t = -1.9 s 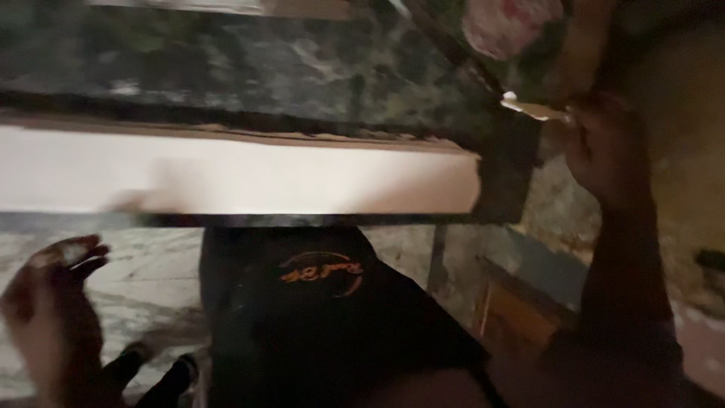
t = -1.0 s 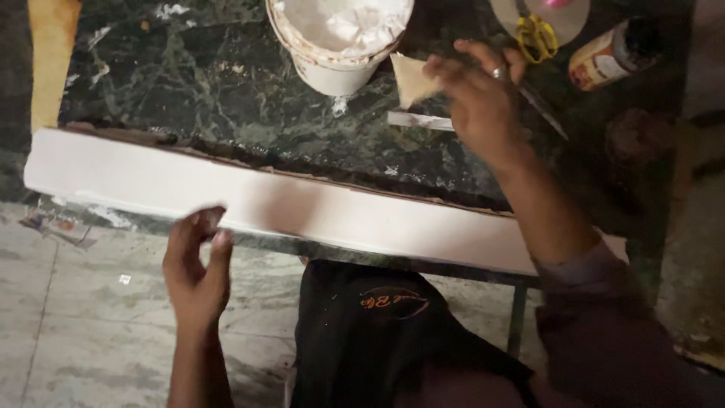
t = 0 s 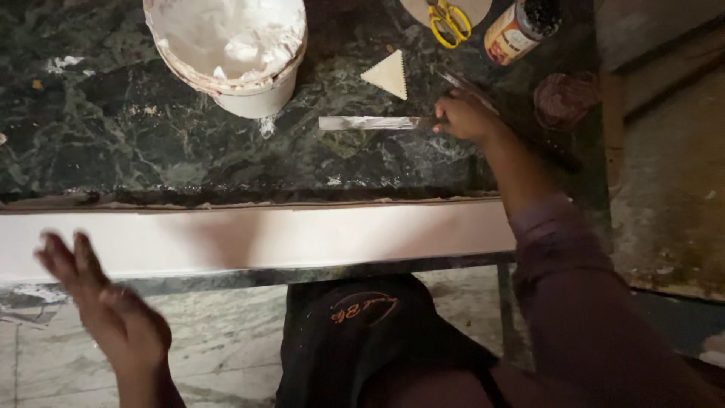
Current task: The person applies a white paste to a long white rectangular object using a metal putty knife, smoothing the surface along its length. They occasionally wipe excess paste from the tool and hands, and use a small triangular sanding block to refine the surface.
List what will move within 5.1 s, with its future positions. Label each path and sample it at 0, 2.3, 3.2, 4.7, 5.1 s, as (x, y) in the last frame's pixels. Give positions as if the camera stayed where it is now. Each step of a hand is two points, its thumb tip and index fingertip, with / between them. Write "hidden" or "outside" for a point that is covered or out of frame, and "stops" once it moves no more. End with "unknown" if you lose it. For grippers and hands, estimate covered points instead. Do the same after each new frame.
long metal palette knife: (391, 122) outside (567, 216) (570, 252) (546, 219)
left hand: (117, 283)/(79, 228) (516, 128)/(507, 95) (561, 297)/(547, 252) (565, 177)/(643, 188) (533, 181)/(594, 176)
right hand: (434, 130)/(441, 114) (604, 263)/(588, 260) (531, 282)/(540, 278) (576, 291)/(566, 312) (580, 273)/(563, 270)

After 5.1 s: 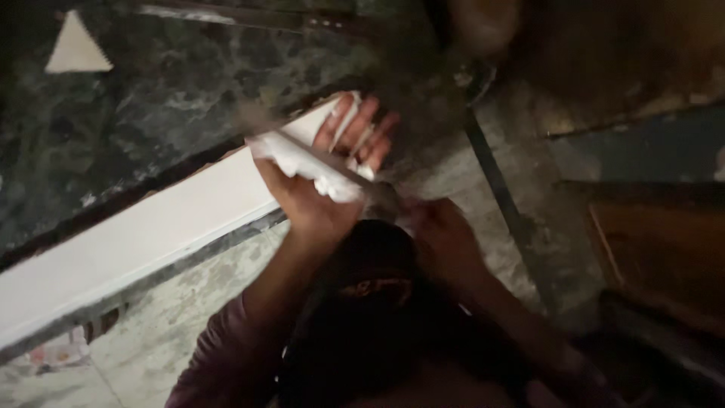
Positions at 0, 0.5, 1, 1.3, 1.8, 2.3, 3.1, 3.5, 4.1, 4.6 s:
long metal palette knife: (328, 168) (378, 118) (366, 128) (364, 129) (353, 104) (315, 224) (119, 294) outside (117, 86) outside
left hand: (238, 148)/(344, 95) (78, 191)/(160, 126) (72, 222)/(149, 159) (65, 242)/(131, 159) (156, 190)/(244, 131) (61, 322)/(82, 226) outside outside outside outside
right hand: (410, 209)/(411, 205) (404, 211)/(408, 172) (390, 199)/(390, 163) (390, 199)/(389, 167) (399, 187)/(390, 176) (383, 240)/(402, 250) (185, 299)/(205, 313) (67, 61)/(24, 52) (165, 163)/(149, 148) (15, 336)/(29, 326)

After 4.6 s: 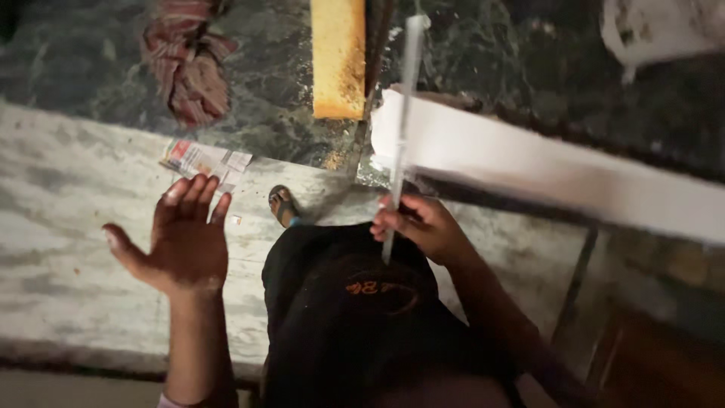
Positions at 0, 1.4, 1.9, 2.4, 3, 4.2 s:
long metal palette knife: (403, 136) (375, 150) (307, 189) (323, 208) (529, 280) (695, 262)
left hand: (101, 234)/(183, 191) (78, 180)/(167, 156) (167, 126)/(286, 90) (311, 191)/(409, 192) (528, 241)/(589, 241) (512, 251)/(520, 247)
right hand: (390, 216)/(381, 208) (361, 211)/(356, 217) (363, 247)/(365, 227) (395, 276)/(388, 292) (559, 346)/(539, 348) (665, 333)/(646, 325)

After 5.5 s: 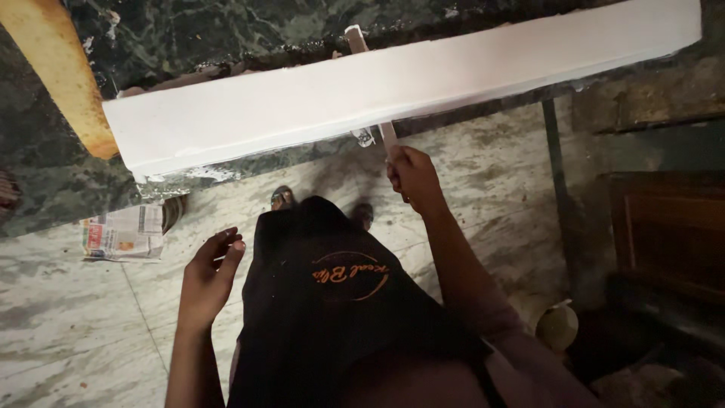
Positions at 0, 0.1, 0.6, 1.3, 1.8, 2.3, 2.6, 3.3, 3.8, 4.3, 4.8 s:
long metal palette knife: (385, 128) (385, 128) (398, 121) (382, 124) (387, 122) (388, 121) (389, 121) (423, 146) (375, 89) (368, 93) (376, 114)
left hand: (239, 244)/(233, 230) (240, 243)/(234, 230) (244, 248)/(238, 235) (251, 245)/(243, 232) (247, 247)/(240, 234) (246, 248)/(238, 234) (243, 248)/(236, 234) (355, 196)/(359, 173) (377, 163)/(385, 143) (371, 160)/(378, 147) (349, 184)/(357, 178)
right hand: (393, 147)/(391, 165) (394, 147)/(391, 167) (405, 135)/(405, 159) (391, 137)/(389, 153) (393, 137)/(391, 152) (395, 131)/(393, 150) (396, 131)/(395, 150) (429, 232)/(429, 237) (388, 174)/(392, 165) (384, 172)/(386, 169) (383, 184)/(391, 180)

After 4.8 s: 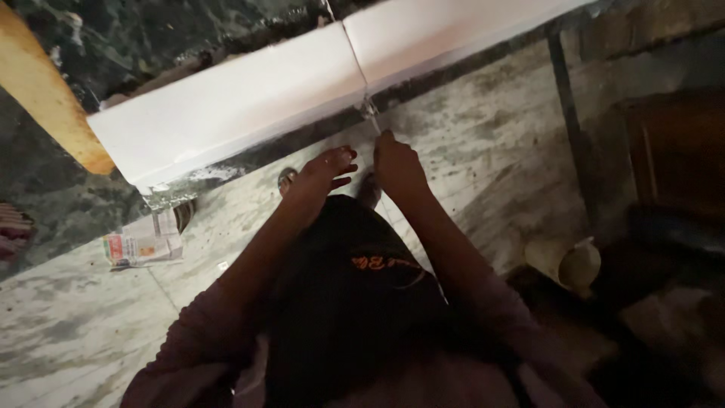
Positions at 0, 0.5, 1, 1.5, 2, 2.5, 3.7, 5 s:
long metal palette knife: (362, 82) (454, 187) (495, 183) (499, 150) (544, 96) (500, 39) (495, 42) (477, 9)
left hand: (344, 160)/(352, 153) (388, 152)/(413, 166) (447, 51)/(559, 62) (441, 59)/(552, 68) (343, 89)/(413, 83) (300, 137)/(362, 107) (285, 166)/(342, 132) (473, 70)/(490, 70)
right hand: (381, 156)/(388, 151) (468, 244)/(464, 235) (517, 232)/(521, 253) (538, 192)/(543, 198) (564, 146)/(551, 166) (509, 52)/(507, 82) (507, 56)/(505, 77) (500, 95)/(501, 84)

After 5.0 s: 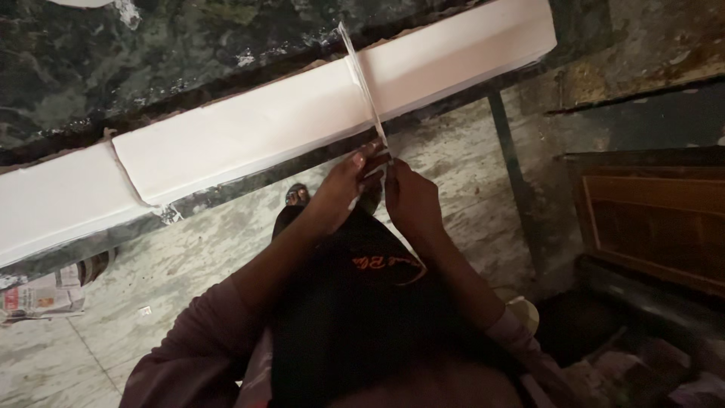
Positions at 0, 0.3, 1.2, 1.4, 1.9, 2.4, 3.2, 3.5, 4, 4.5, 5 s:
long metal palette knife: (366, 96) (364, 94) (384, 115) (392, 129) (458, 176) (461, 224) (554, 109) (562, 46) (448, 40) (443, 37) (450, 29)
long white frosted cake: (459, 54) (459, 54) (459, 54) (459, 54) (459, 54) (459, 54) (459, 54) (459, 54) (275, 45) (245, 110) (241, 134)
left hand: (363, 150)/(385, 148) (357, 146)/(380, 141) (340, 164)/(360, 163) (340, 162)/(362, 161) (387, 142)/(432, 159) (354, 115)/(455, 111) (218, 142)/(299, 88) (184, 213)/(235, 146) (297, 355)/(293, 289) (307, 388)/(286, 321) (247, 378)/(237, 319)
right hand: (389, 174)/(392, 163) (388, 167)/(391, 165) (396, 158)/(402, 150) (405, 169)/(413, 162) (476, 240)/(466, 242) (498, 260)/(498, 280) (593, 170)/(584, 164) (638, 57)/(649, 76) (453, 40)/(473, 37) (436, 42)/(443, 42) (447, 43)/(460, 45)

